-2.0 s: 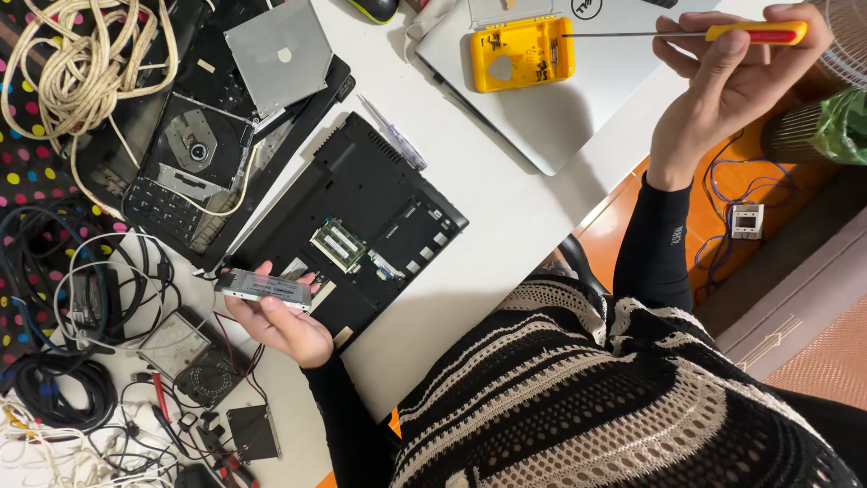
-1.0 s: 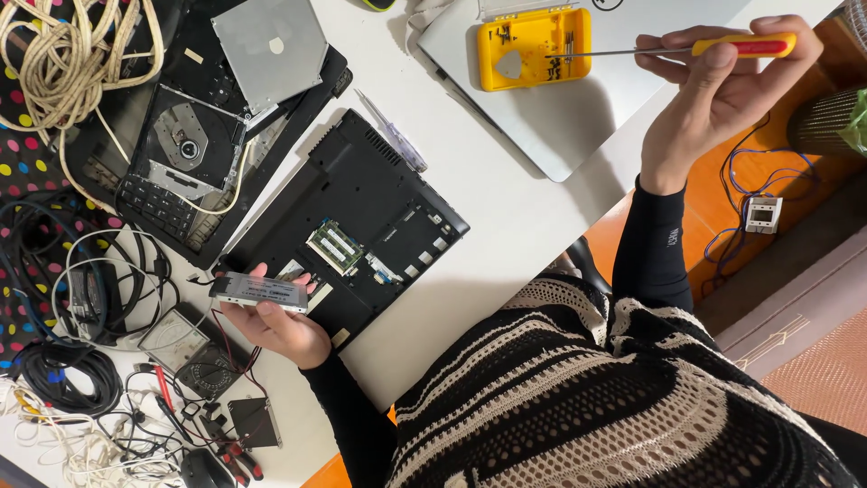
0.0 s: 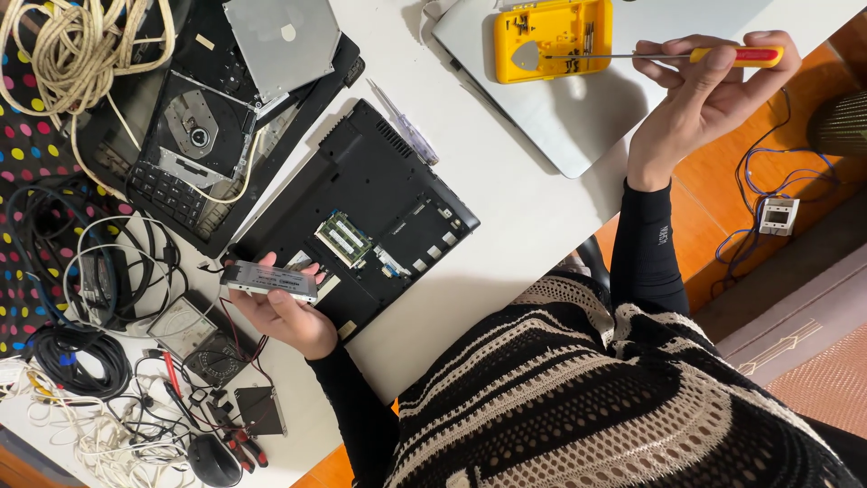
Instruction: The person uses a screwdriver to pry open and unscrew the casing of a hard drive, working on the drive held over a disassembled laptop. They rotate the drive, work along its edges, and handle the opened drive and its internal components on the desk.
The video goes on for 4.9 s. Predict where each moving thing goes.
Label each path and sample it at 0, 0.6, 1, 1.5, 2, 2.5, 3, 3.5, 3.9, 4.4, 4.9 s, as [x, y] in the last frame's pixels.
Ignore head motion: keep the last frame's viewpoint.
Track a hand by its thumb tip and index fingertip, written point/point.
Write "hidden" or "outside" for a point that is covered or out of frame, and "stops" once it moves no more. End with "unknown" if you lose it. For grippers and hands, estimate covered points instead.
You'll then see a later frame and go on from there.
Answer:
yellow and red handled screwdriver: [696, 56] [698, 57] [704, 51] [706, 52] [714, 60] [721, 64] [735, 65] [709, 66] [640, 64] [390, 250] [302, 351]
silver 2.5-inch drive with white label and connector: [270, 281] [277, 272] [328, 258] [330, 268] stops
left hand: [270, 287]/[236, 265] [282, 279]/[243, 259] [357, 258]/[302, 236] [507, 97]/[504, 60] [546, 70]/[546, 53] [545, 68]/[548, 51] [537, 62]/[540, 36] [520, 94]/[519, 72] [435, 138]/[429, 129] [237, 325]/[217, 338] [181, 417]/[156, 432]
right hand: [729, 53]/[748, 40] [733, 54]/[752, 41] [741, 46]/[761, 32] [750, 47]/[748, 38] [755, 53]/[751, 53] [763, 57]/[762, 55] [782, 64]/[781, 54] [763, 63]/[752, 46] [688, 63]/[691, 34] [416, 268]/[444, 201] [340, 408]/[317, 299]

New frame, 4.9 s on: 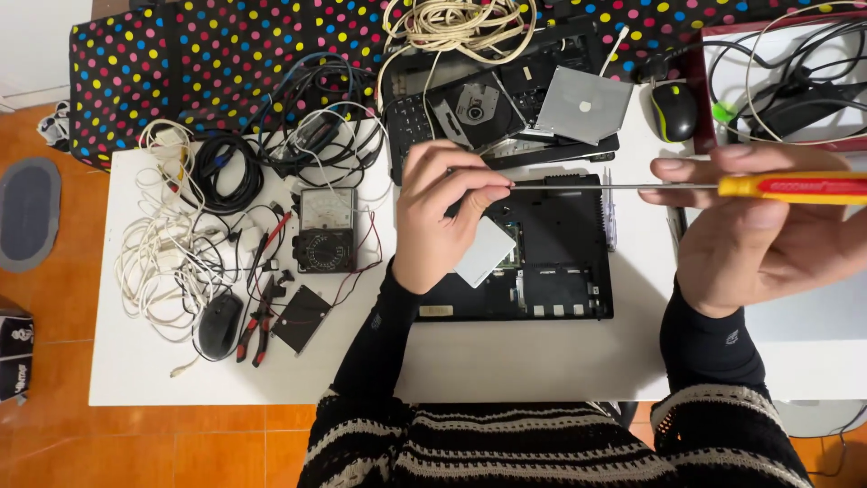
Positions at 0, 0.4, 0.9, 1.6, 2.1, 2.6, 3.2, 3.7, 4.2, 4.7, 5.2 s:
yellow and red handled screwdriver: [725, 186] [758, 192] [763, 203] [782, 183] [786, 175] [799, 173] [804, 181] [811, 174] [822, 168] [824, 145] [821, 152]
left hand: [509, 184]/[500, 176] [520, 195]/[513, 187] [539, 216]/[536, 212] [543, 222]/[540, 215] [546, 223]/[540, 216] [553, 228]/[547, 219] [558, 231]/[555, 225] [559, 230]/[556, 221] [560, 232]/[558, 213] [561, 226]/[559, 204] [561, 221]/[551, 208]
right hand: [769, 210]/[797, 161] [782, 211]/[764, 171] [753, 196]/[816, 167] [777, 182]/[766, 176] [786, 181]/[767, 171] [796, 174]/[771, 174] [798, 170]/[780, 167] [804, 167]/[784, 150] [781, 155]/[765, 139] [697, 253]/[691, 236] [705, 254]/[699, 236]

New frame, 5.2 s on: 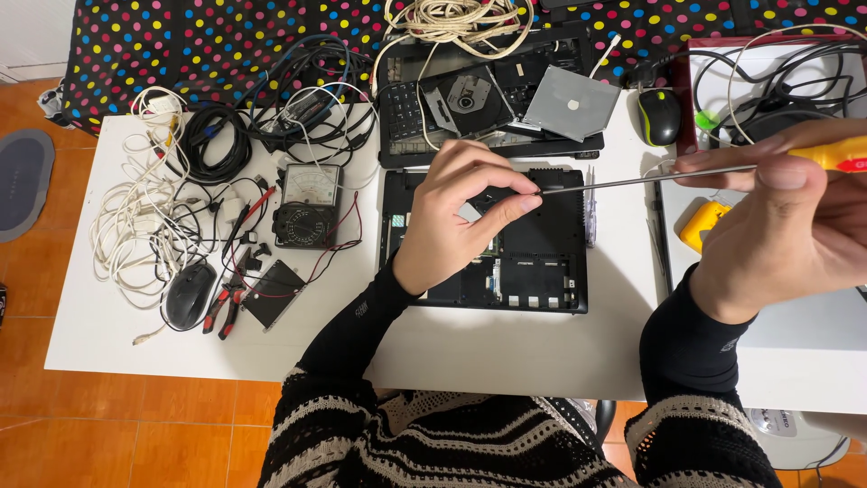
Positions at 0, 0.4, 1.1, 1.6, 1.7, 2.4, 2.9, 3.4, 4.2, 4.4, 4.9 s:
yellow and red handled screwdriver: [794, 157] [787, 150] [735, 138] [614, 188] [596, 202] [606, 230] [606, 231] [609, 230] [643, 223] [640, 223] [649, 225]
silver 2.5-inch drive with white label and connector: [470, 214] [470, 214] [470, 214] [470, 214] [470, 214] [470, 214] [470, 214] [470, 214] [467, 238] [467, 238] [463, 228]
left hand: [535, 203]/[525, 188] [529, 201]/[521, 185] [520, 191]/[507, 181] [501, 221]/[494, 213] [497, 232]/[491, 227] [499, 259]/[496, 253] [501, 261]/[500, 253] [505, 267]/[503, 250] [486, 271]/[464, 213] [481, 263]/[465, 216] [480, 255]/[456, 200]
right hand: [681, 256]/[676, 240] [774, 148]/[747, 134] [749, 128]/[732, 128] [617, 186]/[683, 154] [593, 211]/[653, 170] [597, 233]/[662, 198] [596, 232]/[659, 198] [598, 232]/[660, 203] [631, 225]/[701, 205] [630, 224]/[698, 204] [637, 227]/[707, 207]

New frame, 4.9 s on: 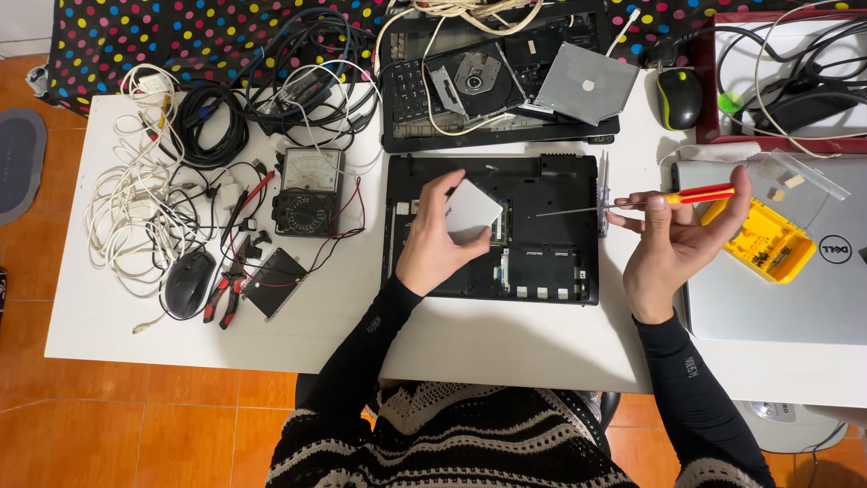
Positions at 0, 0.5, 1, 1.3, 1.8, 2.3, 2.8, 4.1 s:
yellow and red handled screwdriver: [669, 199] [699, 204] [702, 212] [705, 217] [714, 236] [711, 264] [701, 254] [675, 281]
silver 2.5-inch drive with white label and connector: [469, 211] [481, 223] [470, 215] [476, 215] [489, 210] [490, 204] [490, 197] [484, 198]
left hand: [486, 232]/[461, 173] [486, 231]/[479, 174] [470, 212]/[471, 169] [453, 202]/[480, 169] [460, 203]/[488, 177] [450, 204]/[483, 181] [448, 196]/[481, 183] [442, 207]/[476, 189]
right hand: [656, 202]/[735, 181] [680, 205]/[760, 194] [682, 221]/[759, 215] [687, 227]/[764, 222] [702, 239]/[776, 245] [702, 266]/[748, 268] [697, 261]/[683, 248] [710, 288]/[694, 272]

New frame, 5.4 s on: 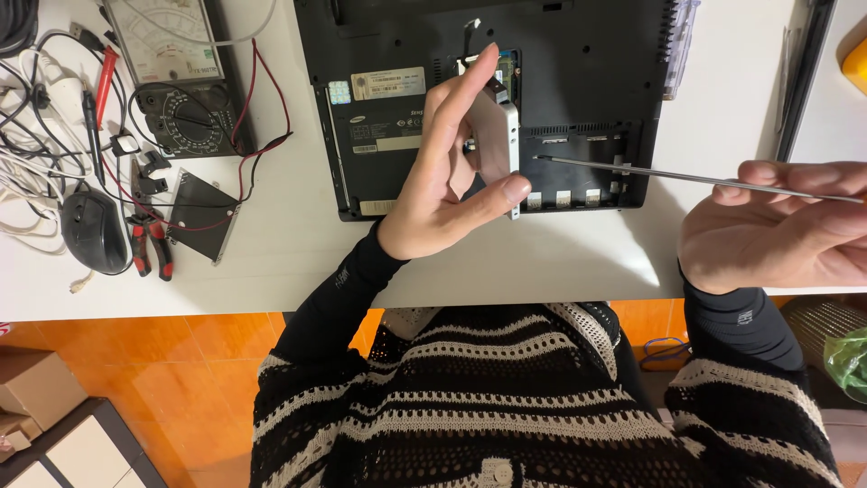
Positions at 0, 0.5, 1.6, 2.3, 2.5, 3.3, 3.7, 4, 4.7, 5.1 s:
yellow and red handled screwdriver: [813, 195] [855, 207] [844, 199] [827, 197] [821, 204] [810, 204] [813, 205] [846, 174] [805, 97] [800, 88]
silver 2.5-inch drive with white label and connector: [496, 149] [496, 147] [499, 150] [499, 147] [499, 146] [500, 143] [501, 142] [504, 144] [508, 173] [504, 174]
left hand: [525, 189]/[484, 67] [526, 185]/[487, 82] [532, 190]/[497, 87] [532, 188]/[493, 83] [531, 187]/[494, 84] [528, 184]/[495, 76] [528, 184]/[494, 73] [525, 189]/[494, 65] [523, 207]/[517, 80] [521, 205]/[522, 79]
right hand: [852, 225]/[828, 183] [846, 229]/[843, 188] [830, 215]/[820, 172] [820, 199]/[802, 175] [810, 208]/[833, 182] [803, 201]/[845, 176] [803, 199]/[832, 173] [830, 196]/outside [789, 117]/outside [777, 109]/outside

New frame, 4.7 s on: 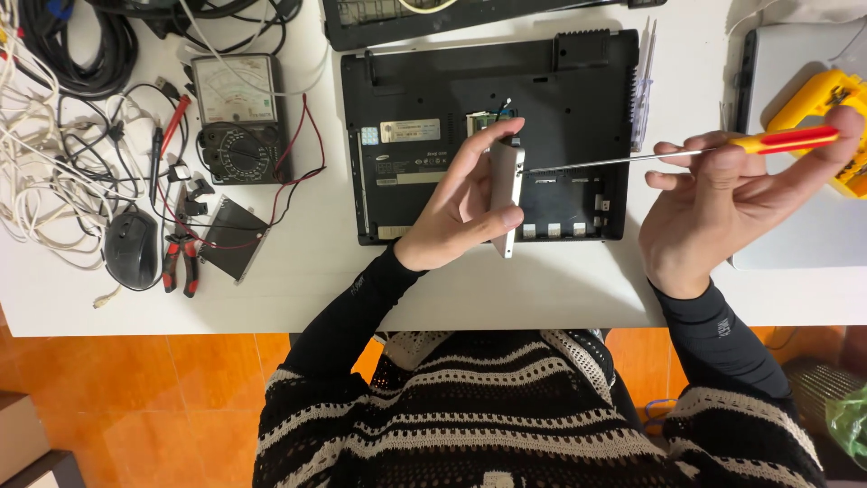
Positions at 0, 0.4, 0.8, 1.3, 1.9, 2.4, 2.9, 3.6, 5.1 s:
yellow and red handled screwdriver: [737, 145] [731, 137] [728, 141] [718, 149] [709, 157] [726, 158] [730, 190] [755, 156] [739, 82]
silver 2.5-inch drive with white label and connector: [507, 194] [504, 195] [503, 197] [500, 207] [493, 206] [490, 198] [492, 198] [487, 192] [462, 166]
left hand: [520, 221]/[513, 123] [518, 218]/[517, 123] [515, 216]/[516, 125] [498, 187]/[516, 134] [499, 185]/[510, 145] [493, 175]/[499, 136] [492, 183]/[498, 135] [484, 168]/[486, 121] [453, 141]/[454, 91]
right hand: [726, 158]/[829, 142] [715, 151]/[810, 125] [714, 147]/[809, 126] [709, 157]/[812, 126] [699, 162]/[806, 133] [712, 165]/[824, 141] [721, 188]/[851, 196] [733, 161]/outside [774, 98]/[849, 38]

